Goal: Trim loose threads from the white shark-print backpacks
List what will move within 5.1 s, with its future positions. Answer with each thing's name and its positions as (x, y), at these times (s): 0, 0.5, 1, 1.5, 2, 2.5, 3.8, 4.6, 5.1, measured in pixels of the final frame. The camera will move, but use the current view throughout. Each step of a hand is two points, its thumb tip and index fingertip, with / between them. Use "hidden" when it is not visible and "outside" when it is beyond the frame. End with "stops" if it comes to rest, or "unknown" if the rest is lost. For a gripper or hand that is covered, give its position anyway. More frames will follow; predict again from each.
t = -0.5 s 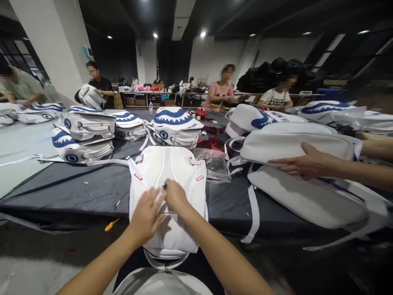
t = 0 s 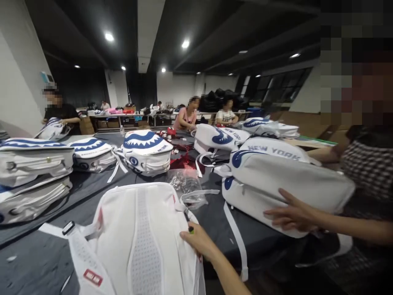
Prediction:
white shark-print backpack: (142, 242) (120, 228) (122, 226) (128, 259) (122, 235) (121, 233) (122, 231) (124, 238) (125, 235)
green pen with black ends: (191, 229) (174, 238) (175, 241) (180, 234) (180, 222) (172, 227) (175, 227) (176, 234) (170, 223)
left hand: (155, 290)/(165, 274) (164, 236)/(154, 230) (165, 229)/(152, 220) (158, 229)/(154, 220) (157, 233)/(154, 228) (157, 233)/(152, 229) (157, 235)/(154, 226) (152, 227)/(149, 216) (154, 231)/(152, 218)
right hand: (181, 228)/(182, 227) (171, 237)/(173, 236) (171, 241)/(172, 240) (172, 232)/(174, 235) (174, 222)/(174, 218) (162, 223)/(162, 229) (165, 223)/(165, 225) (165, 230)/(166, 225) (160, 222)/(161, 222)

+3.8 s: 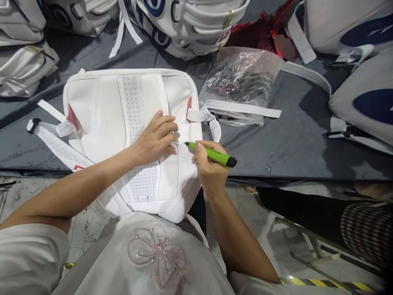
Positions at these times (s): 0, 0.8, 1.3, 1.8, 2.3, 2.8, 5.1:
white shark-print backpack: (132, 141) (136, 147) (137, 146) (135, 139) (135, 138) (134, 138) (154, 139)
green pen with black ends: (211, 153) (211, 162) (205, 146) (210, 139) (208, 144) (212, 163) hidden
left hand: (180, 155)/(176, 142) (173, 144)/(171, 129) (177, 150)/(175, 133) (178, 150)/(174, 133) (178, 150)/(173, 133) (177, 150)/(174, 134) (94, 183)/(89, 178)
right hand: (196, 145)/(194, 146) (196, 155)/(196, 147) (189, 142)/(188, 140) (188, 139)/(190, 139) (190, 140)/(192, 141) (195, 156)/(193, 153) unknown

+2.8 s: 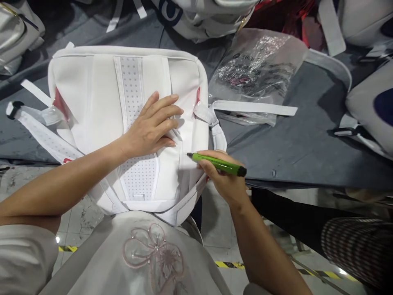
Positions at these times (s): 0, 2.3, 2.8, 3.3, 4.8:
white shark-print backpack: (131, 131) (153, 132) (107, 166) (78, 263) (136, 143)
green pen with black ends: (217, 164) hidden outside hidden (228, 221)
orange long-nozzle lighter: hidden (92, 169) (112, 190) hidden (217, 194)
left hand: (179, 147)/(177, 128) (89, 174)/(83, 169) unknown

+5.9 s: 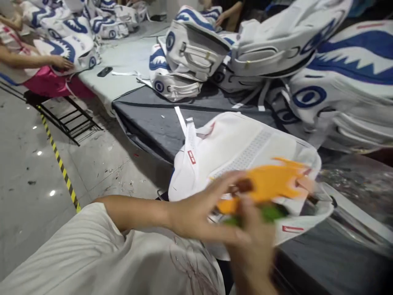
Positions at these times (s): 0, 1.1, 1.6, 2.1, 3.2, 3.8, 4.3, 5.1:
white shark-print backpack: (246, 168) (246, 168) (240, 195) outside (265, 239) (254, 223) (261, 224) (254, 220)
green pen with black ends: hidden (274, 219) (314, 248) outside (273, 227) (375, 235) (308, 217) (297, 220)
orange long-nozzle lighter: (264, 185) hidden (183, 167) hidden hidden hidden hidden hidden

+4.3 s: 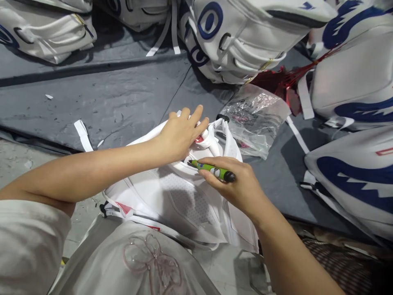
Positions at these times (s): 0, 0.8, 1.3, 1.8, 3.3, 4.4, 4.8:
white shark-print backpack: (184, 193) (179, 193) (178, 192) (175, 170) (185, 189) (178, 186) (180, 181)
green pen with black ends: (212, 170) (207, 173) (202, 167) (190, 167) (177, 162) (240, 146) (221, 133)
left hand: (189, 147)/(208, 120) (193, 149)/(210, 119) (189, 147)/(206, 120) (165, 145)/(195, 118) (160, 142)/(180, 108) (160, 138)/(176, 109) (162, 138)/(177, 108)
right hand: (198, 168)/(195, 163) (199, 172)/(190, 169) (199, 170)/(192, 170) (187, 170)/(180, 162) (172, 159)/(168, 153) (241, 151)/(236, 142) (226, 136)/(225, 135)

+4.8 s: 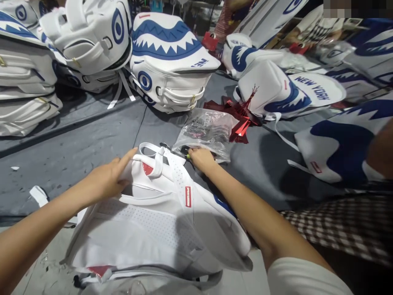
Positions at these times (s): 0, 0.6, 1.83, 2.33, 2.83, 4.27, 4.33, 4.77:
white shark-print backpack: (157, 217) (159, 222) (156, 223) (183, 233) hidden (341, 54) stops
white shark-print backpack: (172, 57) (172, 57) (172, 57) (172, 57) (172, 57) (134, 182) (134, 180) (131, 186)
green pen with black ends: (187, 155) (213, 164) (120, 191) outside hidden (174, 165) (175, 164) (186, 196)
black card tag: (186, 150) (196, 160) hidden hidden hidden hidden hidden hidden
left hand: (126, 180)/(135, 150) (126, 182)/(135, 151) (114, 203)/(100, 169) (114, 291)/(136, 231) unknown
right hand: (191, 156)/(191, 155) (199, 164)/(196, 163) (133, 191)/(128, 194) outside/(182, 284) unknown

